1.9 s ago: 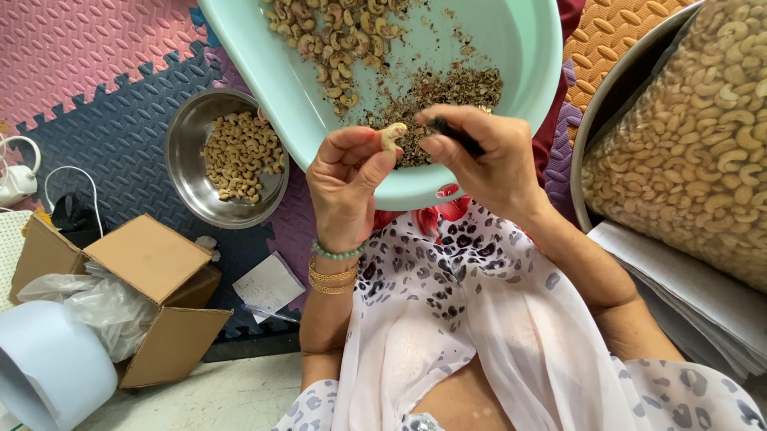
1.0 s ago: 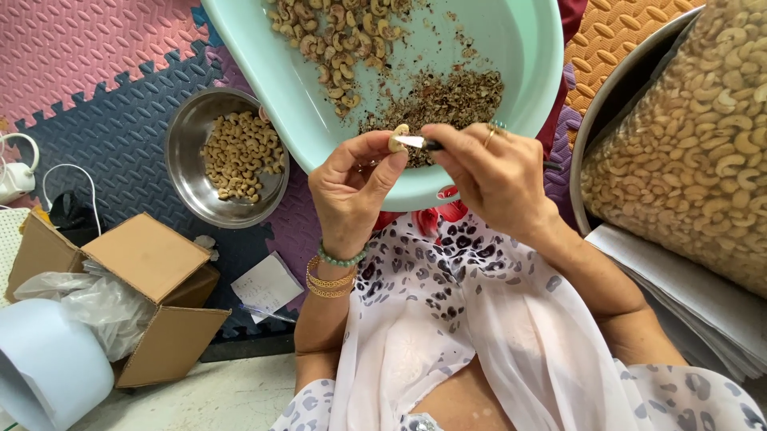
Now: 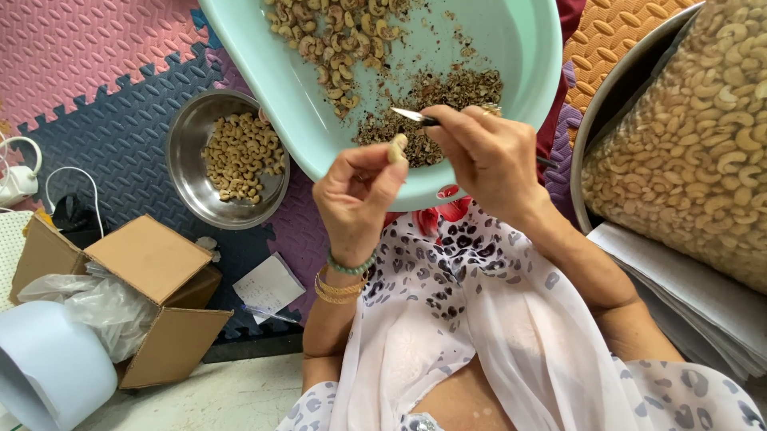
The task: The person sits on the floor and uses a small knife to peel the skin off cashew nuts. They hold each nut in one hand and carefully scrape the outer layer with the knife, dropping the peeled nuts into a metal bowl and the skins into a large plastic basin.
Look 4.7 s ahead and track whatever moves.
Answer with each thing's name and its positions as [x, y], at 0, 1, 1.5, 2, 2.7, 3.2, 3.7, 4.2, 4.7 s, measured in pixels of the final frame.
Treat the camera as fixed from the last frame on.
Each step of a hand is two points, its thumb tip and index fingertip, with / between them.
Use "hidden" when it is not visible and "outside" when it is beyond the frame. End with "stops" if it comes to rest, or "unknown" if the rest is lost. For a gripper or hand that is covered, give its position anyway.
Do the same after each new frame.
small black-handled knife: [431, 121] [411, 147] [416, 119] [419, 147] [428, 139] [424, 141] [423, 148] [432, 136] [422, 153]
pale cashew nut: [398, 147] [376, 141] [386, 143] [381, 135] [386, 139] stops
left hand: [400, 164]/[392, 150] [382, 158]/[373, 147] [389, 155]/[382, 135] [386, 152]/[379, 134] [379, 152]/[379, 132] [380, 154]/[379, 132] [396, 158]/[382, 135] stops
right hand: [436, 125]/[425, 111] [416, 147]/[409, 137] [420, 126]/[411, 114] [424, 149]/[414, 132] [436, 144]/[421, 130] [432, 144]/[422, 129] [429, 151]/[416, 138] [439, 141]/[421, 127] [427, 153]/[416, 138]

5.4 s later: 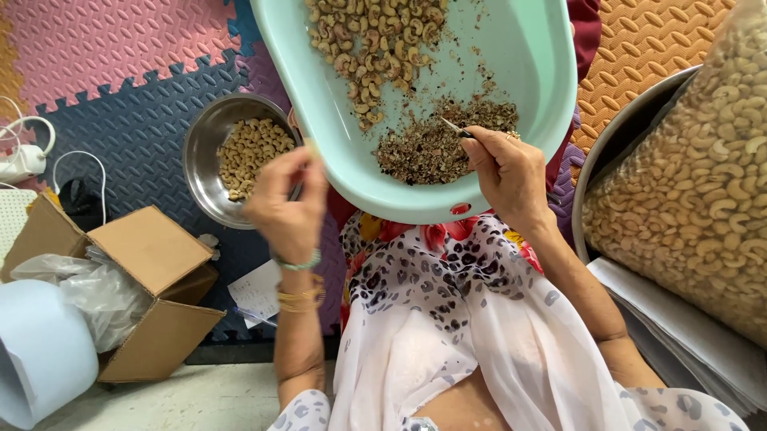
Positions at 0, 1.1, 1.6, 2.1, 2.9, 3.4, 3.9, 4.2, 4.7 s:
small black-handled knife: [469, 135] [468, 136] [471, 118] [459, 107] [463, 142] [465, 147] [470, 139] [454, 162] [454, 161]
cashew nut with brown skin patches: hidden hidden [352, 33] [414, 105] [414, 128] [408, 134] [424, 143] [418, 139] [419, 139]
left hand: [316, 154]/[308, 150] [321, 1]/outside [348, 36]/[344, 25] [403, 114]/[402, 102] [412, 146]/[410, 113] [396, 145]/[401, 110] [415, 159]/[415, 126] [410, 162]/[406, 121] [413, 161]/[406, 126]
right hand: [472, 140]/[463, 132] [466, 144]/[464, 131] [454, 128]/[451, 108] [425, 113]/[428, 102] [424, 143]/[426, 136] [429, 155]/[425, 132] [432, 138]/[432, 122] [458, 167]/[443, 150] [456, 165]/[442, 153]

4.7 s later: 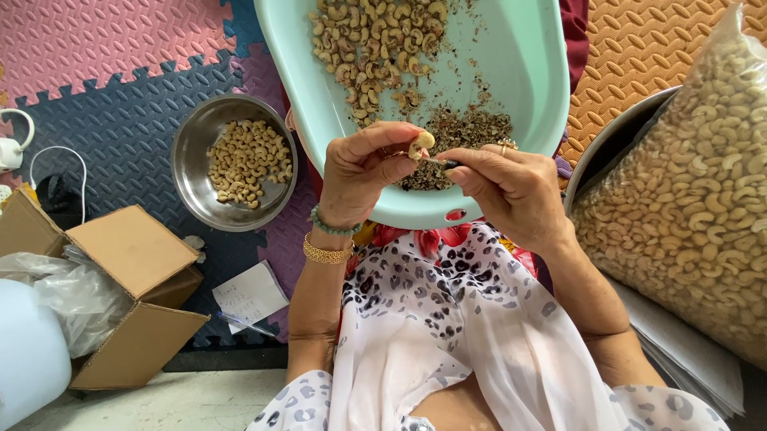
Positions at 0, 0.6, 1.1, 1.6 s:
small black-handled knife: [455, 165] [454, 164] [454, 170] [483, 172]
cashew nut with brown skin patches: [421, 144] [425, 146] [413, 158] [415, 155]
left hand: [413, 165]/[409, 131] [415, 164]/[411, 137] [417, 168]/[430, 137] [412, 170]/[424, 140]

